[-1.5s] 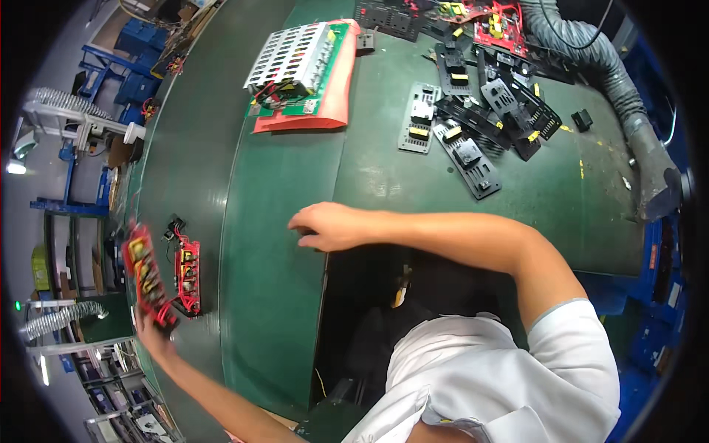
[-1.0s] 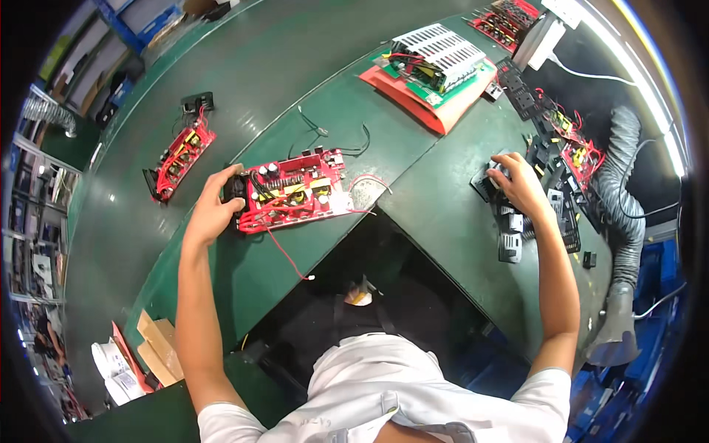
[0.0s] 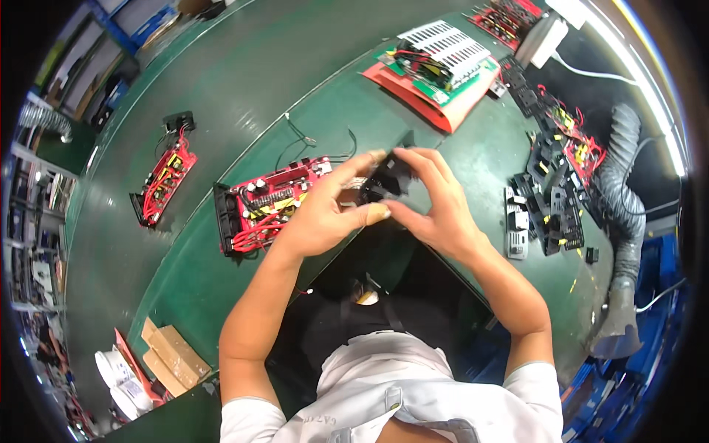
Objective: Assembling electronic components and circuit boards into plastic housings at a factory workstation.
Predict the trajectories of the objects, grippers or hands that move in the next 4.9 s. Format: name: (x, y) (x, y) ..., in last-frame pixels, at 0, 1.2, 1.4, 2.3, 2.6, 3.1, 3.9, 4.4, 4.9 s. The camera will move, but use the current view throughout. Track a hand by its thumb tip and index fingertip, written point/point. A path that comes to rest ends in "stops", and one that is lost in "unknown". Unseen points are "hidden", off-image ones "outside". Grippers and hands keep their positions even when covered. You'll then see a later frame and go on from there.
black plastic vented end panel: (388, 177) (382, 130) (380, 126) (367, 125) (374, 120) (375, 119) (363, 123) (368, 119) (369, 117)
left hand: (389, 214)/(383, 157) (337, 135)/(341, 122) (333, 139)/(342, 119) (341, 133)/(346, 128) (347, 135)/(349, 132) (347, 122)/(351, 114) (348, 121)/(350, 117) (328, 99)/(332, 85) (335, 94)/(343, 93)
right hand: (394, 207)/(401, 152) (382, 122)/(377, 114) (382, 117)/(373, 107) (363, 124)/(356, 120) (376, 116)/(365, 109) (375, 118)/(368, 103) (358, 134)/(367, 102) (361, 129)/(371, 102) (364, 128)/(367, 106)

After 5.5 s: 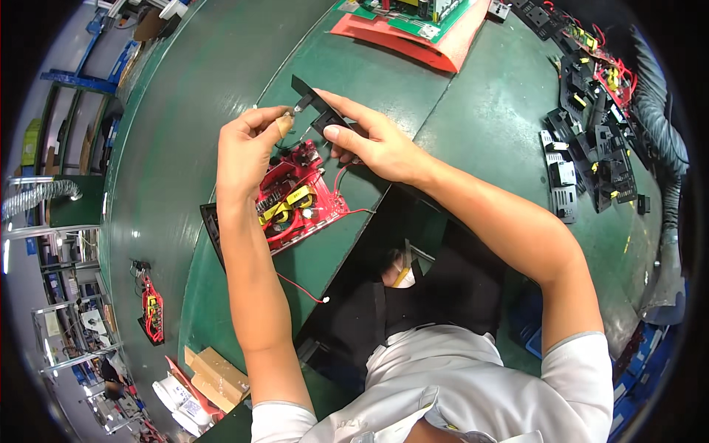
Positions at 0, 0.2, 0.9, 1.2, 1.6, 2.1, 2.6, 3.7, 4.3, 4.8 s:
black plastic vented end panel: (323, 113) (322, 114) (327, 116) (329, 116) (337, 102) (334, 99) (331, 100) (329, 106) (335, 105) (331, 109)
left hand: (288, 119)/(287, 109) (291, 119)/(290, 109) (294, 117)/(289, 111) (296, 117)/(292, 107) (284, 132)/(286, 110) (305, 142)/(306, 130) (314, 140)/(315, 131) (264, 138)/(264, 125) (300, 115)/(300, 106) (300, 114)/(299, 102)
right hand: (325, 130)/(314, 96) (325, 132)/(312, 96) (324, 138)/(319, 96) (328, 133)/(323, 100) (334, 115)/(333, 92) (334, 110)/(328, 94) (327, 115)/(322, 86) (326, 122)/(323, 90) (334, 129)/(329, 79) (331, 131)/(322, 82)

